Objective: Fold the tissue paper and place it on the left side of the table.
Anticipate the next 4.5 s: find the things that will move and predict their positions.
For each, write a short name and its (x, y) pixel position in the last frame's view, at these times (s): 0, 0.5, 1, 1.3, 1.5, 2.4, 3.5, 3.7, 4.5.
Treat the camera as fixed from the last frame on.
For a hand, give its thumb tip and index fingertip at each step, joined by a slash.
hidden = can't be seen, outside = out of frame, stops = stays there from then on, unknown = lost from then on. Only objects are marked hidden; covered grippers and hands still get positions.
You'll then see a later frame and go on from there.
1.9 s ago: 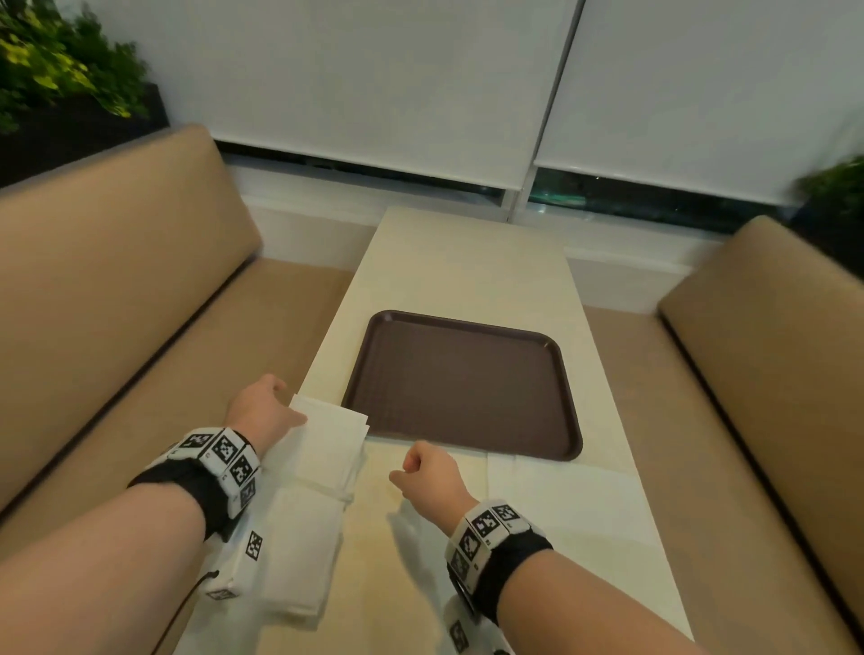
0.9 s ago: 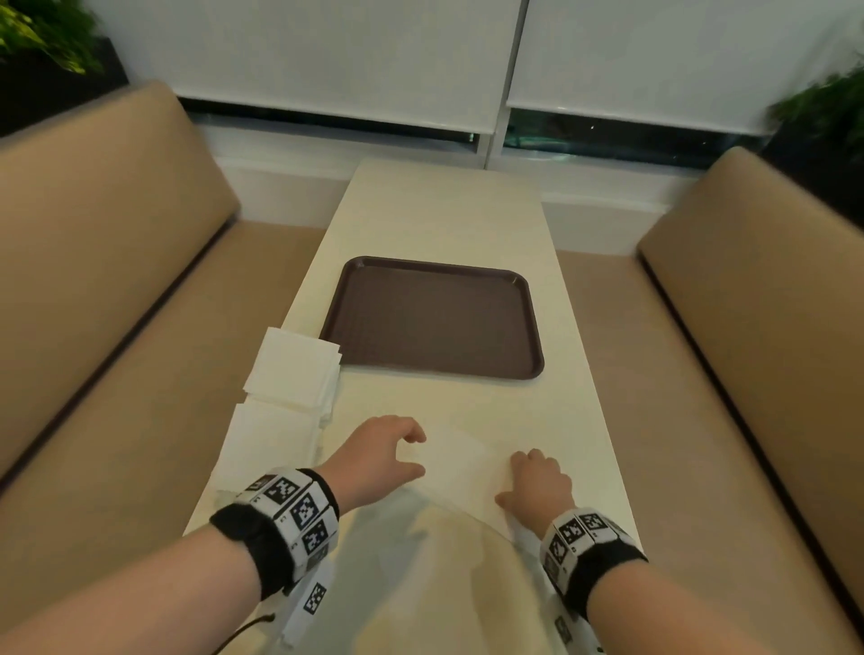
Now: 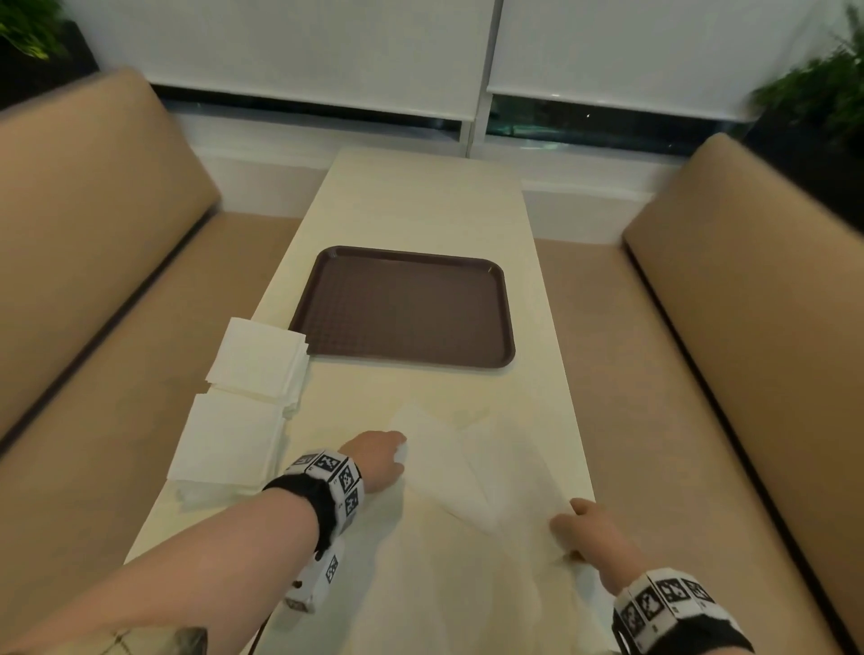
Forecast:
white tissue paper: (520, 479) (499, 438) (463, 413) (407, 438) (366, 408) (368, 383) (337, 449) (342, 468) (162, 407)
white tissue paper: (445, 466) hidden hidden hidden hidden hidden (433, 453) stops
left hand: (398, 461)/(401, 435) (482, 420)/(494, 423) (443, 392)/(463, 364) (406, 353)/(428, 341) (390, 335)/(415, 335) (411, 289)/(429, 261) (427, 333)/(433, 334) (422, 376)/(408, 384) (189, 407)/(201, 388)
right hand: (566, 537)/(559, 534) (526, 484)/(513, 471) (495, 390)/(472, 370) (474, 376)/(459, 383) (452, 360)/(434, 355) (444, 322)/(452, 285) (440, 356)/(427, 343) (436, 382)/(434, 416) (275, 423)/(283, 399)

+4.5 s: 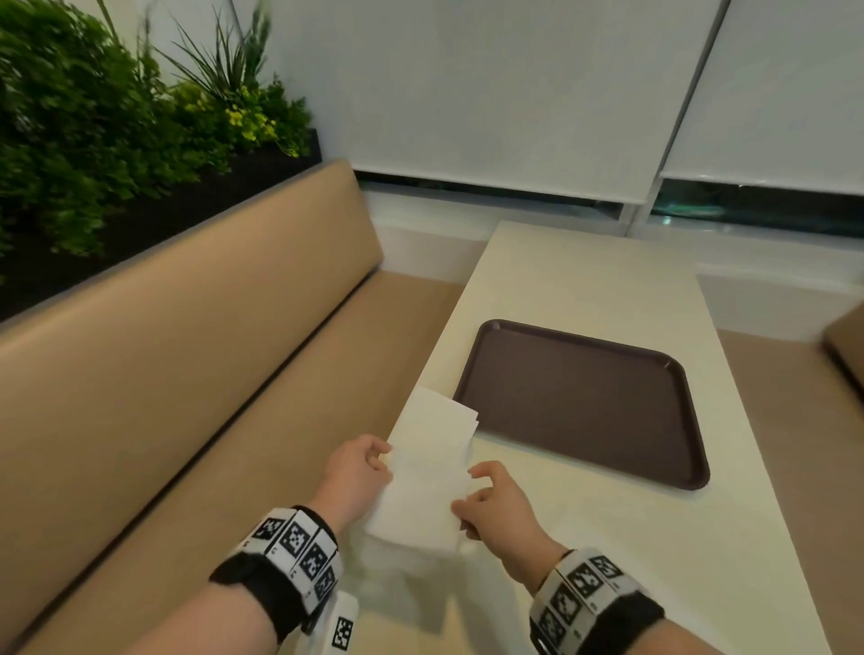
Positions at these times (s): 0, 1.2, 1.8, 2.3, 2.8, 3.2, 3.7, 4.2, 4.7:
white tissue paper: (420, 500) (411, 508) (424, 540) stops
white tissue paper: (627, 591) (627, 591) (600, 578) (636, 596) outside (712, 594) (726, 648) (718, 647) outside
left hand: (380, 470)/(391, 453) (387, 487)/(366, 450) (450, 481)/(434, 435) (583, 597)/(563, 566) (680, 581)/(690, 577) (647, 532)/(664, 530) (667, 550)/(700, 563) (641, 470)/(689, 523) (649, 522)/(667, 543)
right hand: (458, 508)/(466, 483) (450, 505)/(470, 497) (636, 603)/(648, 581) (656, 612)/(657, 611) (731, 607)/(701, 584) (721, 541)/(699, 509) (747, 573)/(729, 569) (737, 587)/(715, 603) (738, 559)/(698, 540)

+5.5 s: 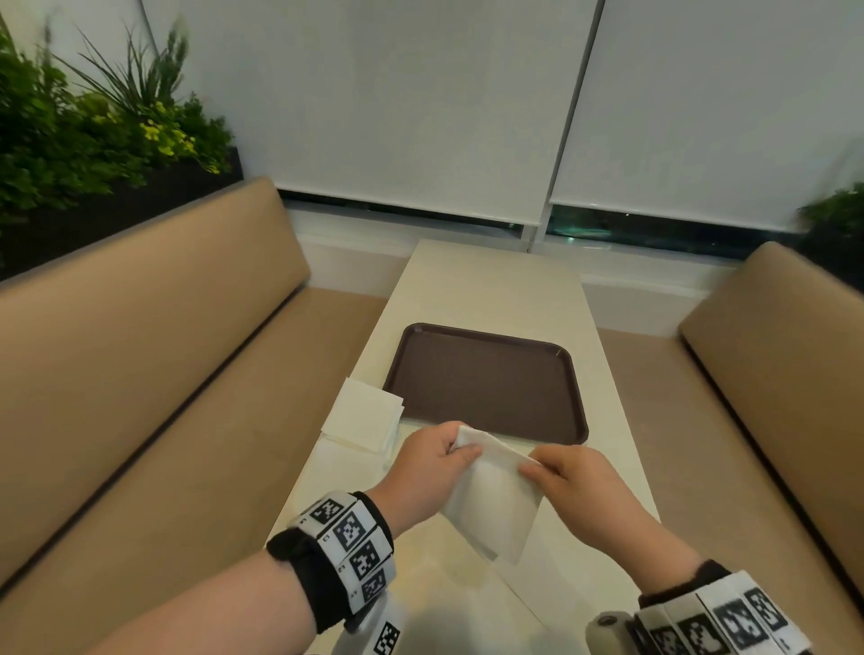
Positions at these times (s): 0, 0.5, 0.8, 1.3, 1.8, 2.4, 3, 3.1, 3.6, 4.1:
white tissue paper: (491, 493) (415, 439) (351, 459) (336, 467) (353, 469) (337, 474) stops
white tissue paper: (547, 581) (547, 581) (547, 581) (547, 581) (547, 581) (491, 533) (501, 516) (511, 513) (510, 402) (552, 406)
left hand: (476, 442)/(484, 449) (396, 436)/(387, 449) (328, 457)/(321, 451) (313, 472)/(307, 467) (355, 481)/(362, 453) (344, 491)/(356, 466) (355, 492)/(358, 465) (359, 490)/(362, 464) (487, 405)/(500, 405) (510, 400)/(528, 388)
right hand: (523, 458)/(539, 491) (451, 451)/(435, 455) (380, 474)/(389, 459) (365, 479)/(384, 459) (369, 486)/(385, 461) (511, 520)/(535, 504) (526, 510)/(527, 512) (537, 496)/(535, 497) (524, 394)/(519, 376) (570, 394)/(549, 382)

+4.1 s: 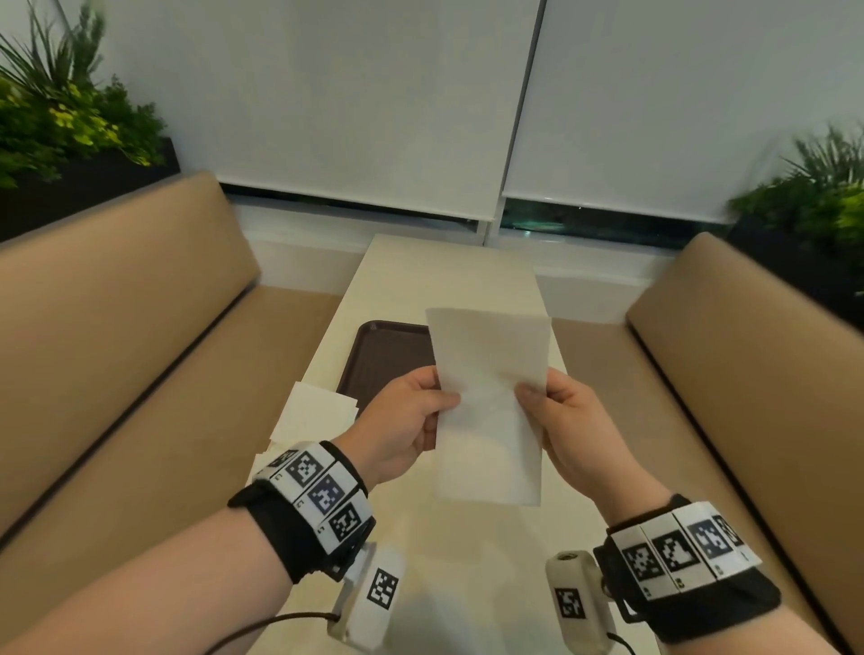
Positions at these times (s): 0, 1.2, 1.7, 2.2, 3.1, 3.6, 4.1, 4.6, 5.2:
white tissue paper: (489, 405) (472, 483) (408, 485) (316, 397) (314, 419) stops
white tissue paper: hidden hidden hidden hidden hidden hidden outside (458, 631) (509, 449)
left hand: (458, 398)/(475, 385) (465, 415)/(477, 414) (394, 456)/(396, 463) (291, 394)/(294, 373) (303, 407)/(285, 372) (305, 400)/(284, 365) (421, 517)/(426, 486) (449, 597)/(430, 529) (501, 427)/(508, 422)
right hand: (516, 388)/(494, 377) (477, 434)/(476, 445) (451, 446)/(456, 466) (354, 401)/(357, 396) (351, 420)/(357, 414) (371, 413)/(379, 411) (460, 630)/(474, 587) (479, 602)/(481, 597) (532, 438)/(520, 413)

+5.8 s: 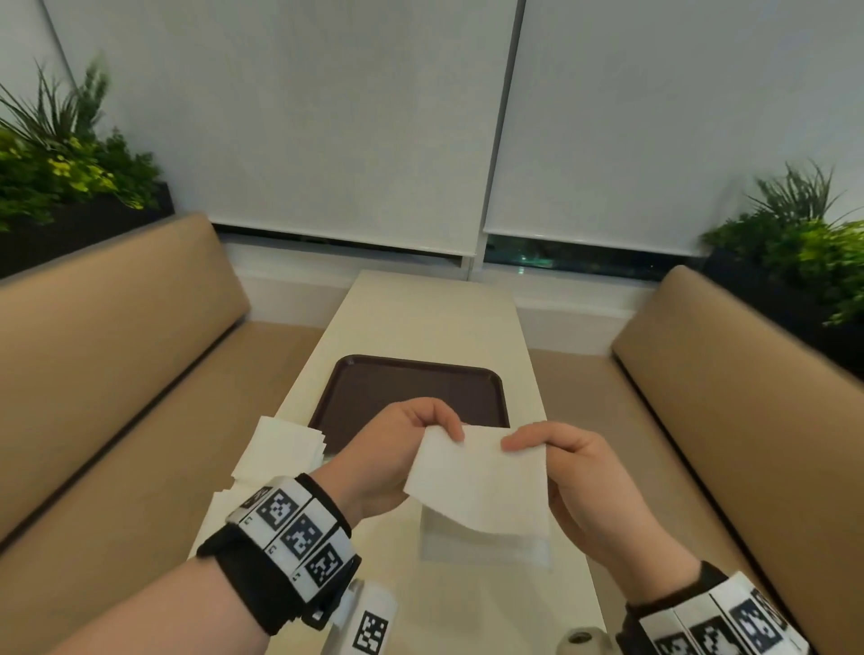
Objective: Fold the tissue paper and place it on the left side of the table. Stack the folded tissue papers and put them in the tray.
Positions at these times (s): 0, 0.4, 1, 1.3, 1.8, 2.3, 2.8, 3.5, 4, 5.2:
white tissue paper: (482, 489) (480, 497) (459, 543) (425, 557) (329, 465) (283, 451) (283, 458) (284, 455) (275, 458) hidden
left hand: (450, 443)/(460, 443) (446, 426)/(467, 411) (452, 464)/(457, 473) (439, 472)/(441, 480) (309, 434)/(315, 435) (271, 431)/(264, 427) (264, 440)/(252, 436) (269, 443)/(254, 425) (264, 413)/(248, 402) (271, 463)/(254, 475)
right hand: (520, 456)/(505, 459) (540, 481)/(520, 488) (522, 495)/(491, 485) (454, 494)/(472, 531) (425, 462)/(415, 487) (417, 563)/(408, 581) (368, 523)/(365, 525) (285, 491)/(297, 467) (291, 473)/(306, 457) (278, 454)/(293, 470)

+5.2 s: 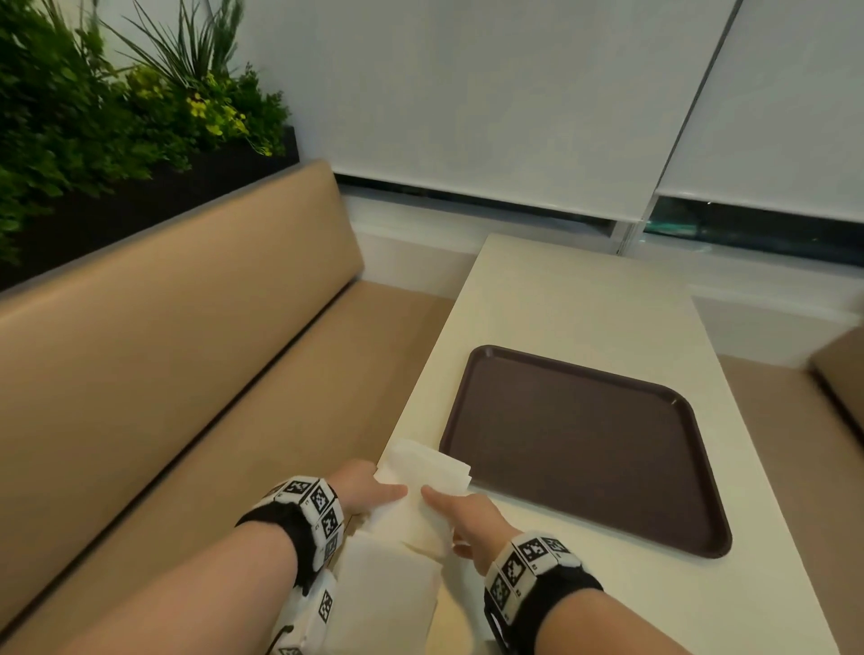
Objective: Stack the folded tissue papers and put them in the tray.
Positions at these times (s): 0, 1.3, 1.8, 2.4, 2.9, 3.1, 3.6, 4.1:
stack of folded white tissues: (419, 493) (433, 451) (469, 428) (534, 451) (627, 513) (637, 498) (659, 525) (666, 477)
left hand: (405, 488)/(383, 496) (429, 449)/(399, 410) (463, 419)/(430, 371) (512, 423)/(494, 414) (595, 473)/(560, 445) (612, 473)/(599, 464) (625, 485)/(596, 481) (634, 449)/(595, 468)
right hand: (419, 488)/(430, 502) (436, 466)/(427, 438) (468, 439)/(454, 409) (560, 441)/(590, 413) (612, 521)/(604, 462) (622, 502)/(636, 441) (661, 530)/(642, 498) (663, 483)/(649, 478)

